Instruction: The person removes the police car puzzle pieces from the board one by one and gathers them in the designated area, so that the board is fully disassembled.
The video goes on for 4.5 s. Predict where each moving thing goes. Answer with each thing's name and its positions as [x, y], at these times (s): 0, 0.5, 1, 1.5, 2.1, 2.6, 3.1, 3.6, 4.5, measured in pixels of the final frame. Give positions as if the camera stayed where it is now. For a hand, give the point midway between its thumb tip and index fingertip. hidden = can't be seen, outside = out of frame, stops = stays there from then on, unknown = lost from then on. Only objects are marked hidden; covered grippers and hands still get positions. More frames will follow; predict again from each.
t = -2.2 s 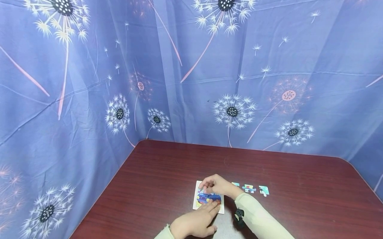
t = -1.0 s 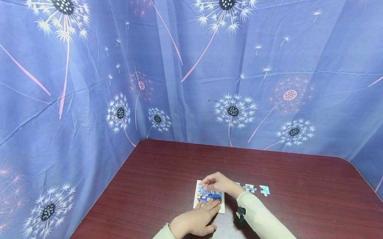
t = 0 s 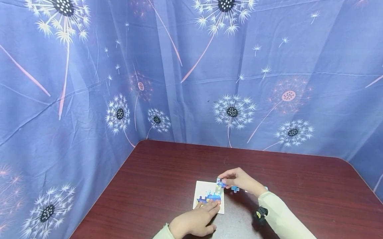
dark blue puzzle edge piece: [221, 183] [230, 187] [236, 195] [236, 197] [236, 198] [236, 199] stops
right hand: [222, 180] [233, 185] [238, 192] [240, 195] [240, 196] [240, 197] [241, 198] [240, 198] [216, 187]

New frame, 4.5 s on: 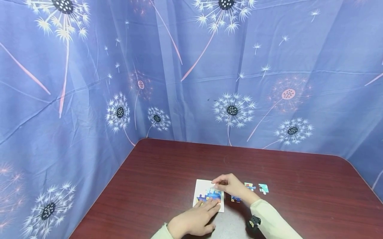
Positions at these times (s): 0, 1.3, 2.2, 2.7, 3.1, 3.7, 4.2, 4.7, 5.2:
blue and white puzzle piece: [210, 195] [209, 196] [210, 195] [212, 192] [217, 187] [230, 186] [243, 189] [250, 195] [251, 197]
right hand: [216, 185] [212, 192] [213, 189] [214, 186] [219, 182] [232, 181] [246, 185] [252, 191] [253, 194]

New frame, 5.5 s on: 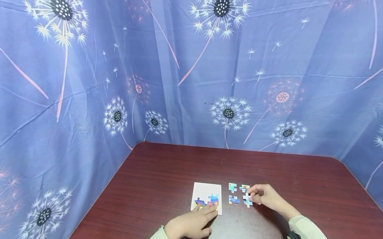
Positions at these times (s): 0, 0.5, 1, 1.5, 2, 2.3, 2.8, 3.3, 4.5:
right hand: [250, 196] [250, 197] [250, 197] [247, 193] [231, 189] [221, 189] [214, 194] stops

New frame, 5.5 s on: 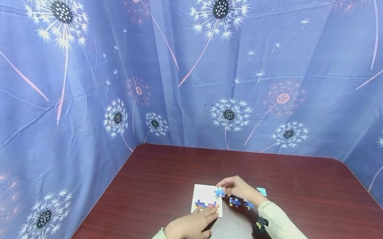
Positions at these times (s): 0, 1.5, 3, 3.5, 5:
light blue puzzle edge piece: [220, 193] [259, 196] [264, 204] [264, 205] hidden
right hand: [222, 189] [262, 193] [267, 202] [268, 202] [223, 187]

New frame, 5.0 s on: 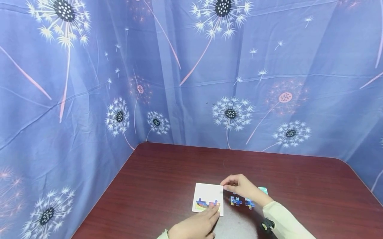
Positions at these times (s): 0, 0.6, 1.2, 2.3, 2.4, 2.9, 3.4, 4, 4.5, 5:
yellow and blue puzzle corner piece: [200, 204] [200, 204] [201, 205] [201, 203] [201, 203] [201, 201] [207, 195] [222, 192] [234, 199] [236, 209]
right hand: [224, 186] [206, 196] [205, 200] [205, 200] [205, 200] [204, 197] [210, 190] [225, 187] [237, 193] [241, 205]

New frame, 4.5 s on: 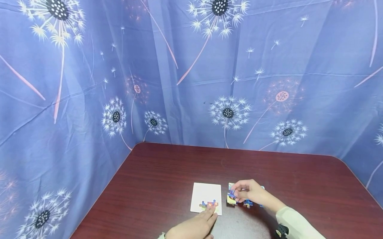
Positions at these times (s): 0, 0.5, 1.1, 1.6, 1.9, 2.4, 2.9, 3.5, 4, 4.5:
yellow and blue puzzle corner piece: [232, 198] [234, 208] [235, 212] stops
right hand: [235, 192] [239, 204] [239, 207] [239, 208] [239, 208] [239, 208] [239, 208] [238, 207] [237, 208] [231, 193]

